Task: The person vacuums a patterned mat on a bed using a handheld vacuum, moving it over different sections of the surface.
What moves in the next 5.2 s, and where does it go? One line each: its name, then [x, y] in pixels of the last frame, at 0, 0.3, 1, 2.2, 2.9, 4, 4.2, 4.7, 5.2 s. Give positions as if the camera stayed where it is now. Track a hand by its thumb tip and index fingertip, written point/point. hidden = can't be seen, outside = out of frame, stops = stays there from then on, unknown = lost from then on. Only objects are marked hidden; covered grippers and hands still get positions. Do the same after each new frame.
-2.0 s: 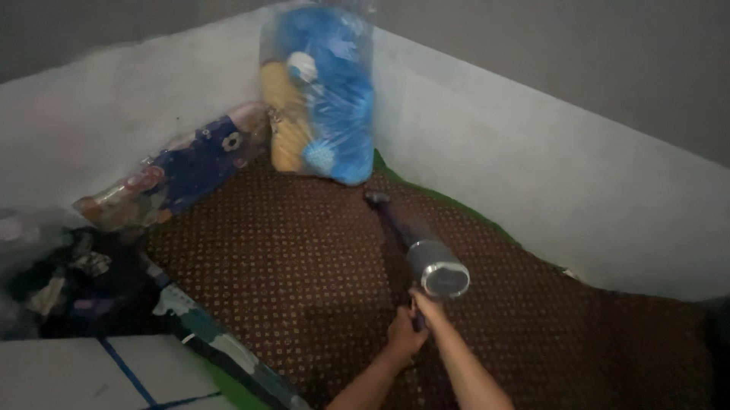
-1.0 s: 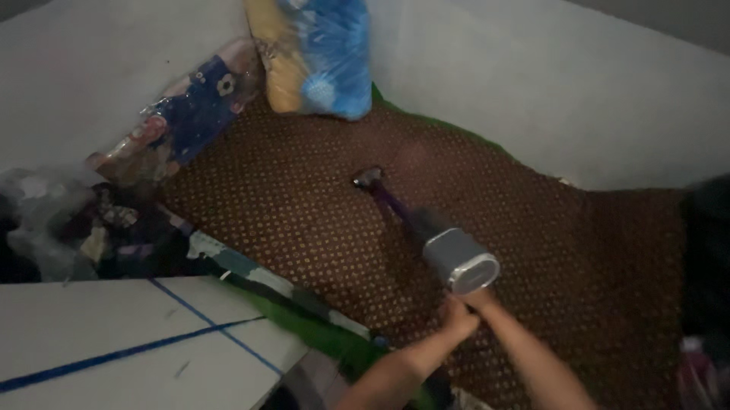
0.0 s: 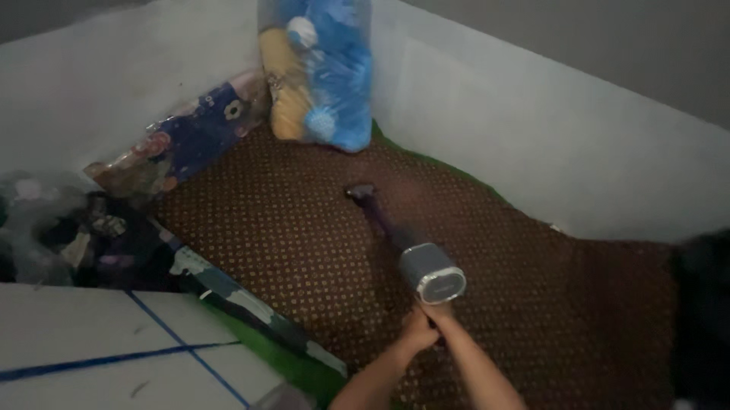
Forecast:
grey and purple handheld vacuum: [420, 260] [447, 327] [413, 316] [422, 358] [413, 361] [442, 348] [459, 372] [476, 353] [408, 317]
left hand: [441, 327]/[429, 296] outside/[462, 379] [402, 405]/[396, 371] outside outside [489, 396]/[474, 387] outside/[488, 401] [525, 402]/[512, 385] [440, 349]/[423, 336]
right hand: [411, 294]/[422, 278] [432, 369]/[447, 349] [391, 348]/[405, 343] [398, 406]/[395, 394] outside outside/[472, 409] outside outside/[506, 405] [423, 387]/[417, 369]

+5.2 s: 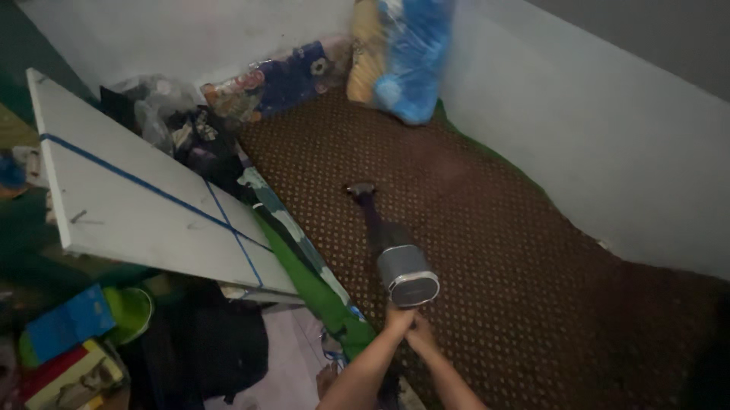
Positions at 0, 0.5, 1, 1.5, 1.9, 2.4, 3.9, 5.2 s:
grey and purple handheld vacuum: [399, 259] [379, 206] [388, 221] [423, 294] [440, 315] [404, 276] [421, 285] [348, 258]
left hand: [419, 293]/[409, 281] [390, 240]/[390, 233] [405, 261]/[401, 249] [451, 339]/[443, 323] [473, 365]/[466, 353] [431, 313]/[425, 305] [454, 319]/[455, 311] [379, 283]/[381, 279]
right hand: [393, 317]/[395, 304] [368, 255]/[372, 248] [381, 275]/[386, 264] [427, 363]/[427, 351] [452, 395]/[449, 376] [413, 346]/[409, 338] [431, 353]/[428, 337] [364, 318]/[366, 301]

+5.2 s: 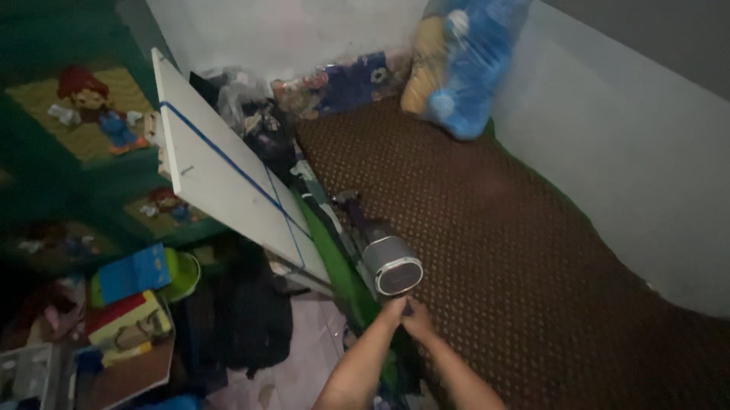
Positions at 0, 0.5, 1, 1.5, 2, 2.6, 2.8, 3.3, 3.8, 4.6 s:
grey and purple handheld vacuum: [384, 251] [392, 237] [428, 280] [482, 348] [464, 330] [394, 250] [383, 223] [395, 208] [435, 254] [409, 169]
left hand: [411, 279]/[413, 276] [415, 271]/[412, 267] [459, 314]/[455, 305] [530, 396]/[533, 392] [505, 383]/[503, 375] [413, 289]/[408, 273] [399, 261]/[397, 248] [412, 243]/[411, 238] [449, 302]/[450, 293] [412, 203]/[412, 206]
right hand: [393, 310]/[396, 295] [393, 296]/[396, 285] [439, 344]/[441, 327] outside outside/[487, 398] [381, 306]/[388, 293] [367, 272]/[374, 265] [387, 259]/[394, 251] [418, 319]/[432, 306] [386, 205]/[390, 208]

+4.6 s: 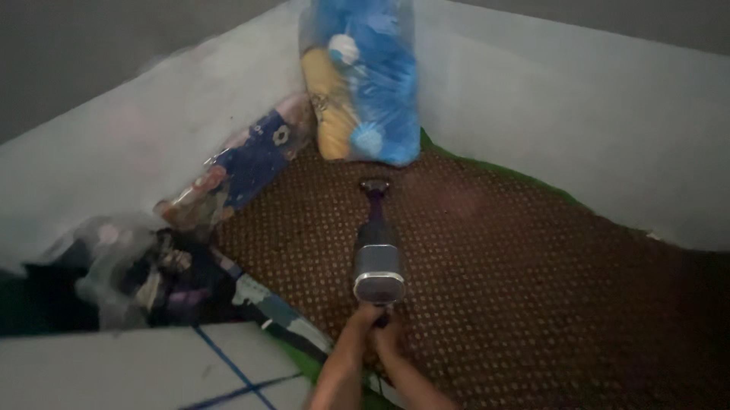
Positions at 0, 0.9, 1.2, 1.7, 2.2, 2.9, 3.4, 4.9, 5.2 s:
grey and purple handheld vacuum: [378, 255] [408, 249] [395, 239] [451, 287] [429, 217] [465, 278] [435, 285] [420, 269] [387, 237]
left hand: [400, 298]/[401, 299] [415, 299]/[419, 288] [416, 278]/[417, 281] [459, 339]/[460, 336] [438, 258]/[440, 258] [498, 325]/[498, 320] [463, 325]/[461, 318] [450, 299]/[448, 300] [414, 267]/[410, 267]
right hand: [371, 312]/[375, 310] [397, 312]/[403, 308] [397, 300]/[401, 293] [434, 356]/[440, 350] [411, 271]/[420, 263] [477, 345]/[474, 333] [451, 351]/[447, 335] [444, 329]/[445, 333] [403, 289]/[404, 289]

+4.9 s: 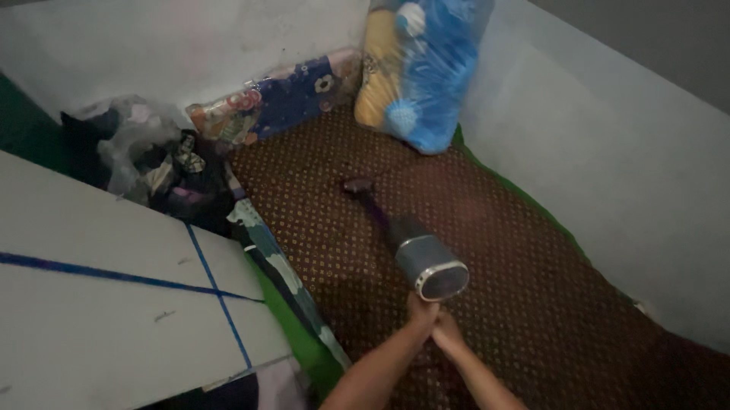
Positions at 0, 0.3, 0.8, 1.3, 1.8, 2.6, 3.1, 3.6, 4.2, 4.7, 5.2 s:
grey and purple handheld vacuum: [419, 251] [398, 211] [366, 154] [371, 184] [410, 248] [362, 182] [355, 170] [398, 241] [403, 210] [424, 241] [357, 204]
left hand: [438, 288]/[435, 289] [414, 247]/[409, 246] [376, 187]/[375, 183] [385, 224]/[379, 215] [431, 291]/[422, 286] [379, 211]/[374, 209] [373, 199]/[363, 195] [424, 282]/[417, 281] [426, 246]/[425, 247] [426, 283]/[421, 272] [376, 234]/[367, 227]
right hand: [422, 314]/[421, 319] [395, 264]/[396, 266] [358, 204]/[362, 207] [363, 234]/[363, 227] [408, 320]/[405, 313] [360, 237]/[368, 236] [351, 221]/[353, 218] [411, 310]/[408, 309] [417, 269]/[416, 271] [411, 289]/[410, 284] [355, 257]/[356, 256]

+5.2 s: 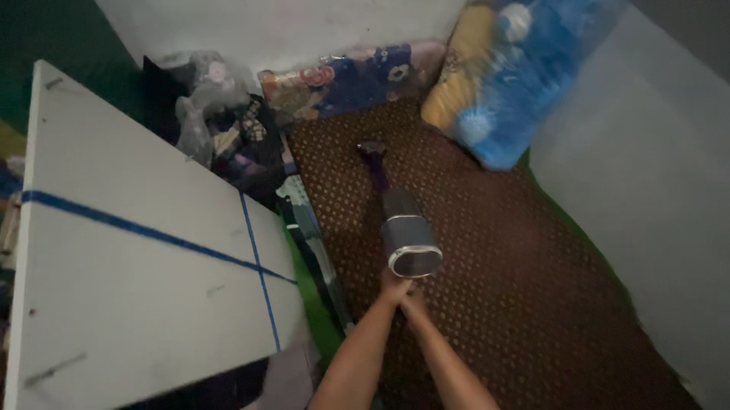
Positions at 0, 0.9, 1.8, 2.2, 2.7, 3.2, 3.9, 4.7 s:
grey and purple handheld vacuum: [405, 229] [392, 184] [443, 247] [416, 189] [386, 178] [448, 270] [415, 226] [358, 205]
left hand: [419, 266]/[409, 255] [406, 217]/[401, 216] [475, 276]/[461, 274] [437, 215]/[422, 215] [409, 205]/[392, 205] [476, 299]/[450, 296] [444, 255]/[415, 254] [390, 236]/[373, 232]
right hand: [392, 286]/[392, 283] [383, 241]/[389, 238] [456, 319]/[453, 299] [418, 252]/[419, 243] [388, 237]/[389, 232] [451, 338]/[443, 326] [422, 286]/[423, 273] [367, 267]/[370, 252]

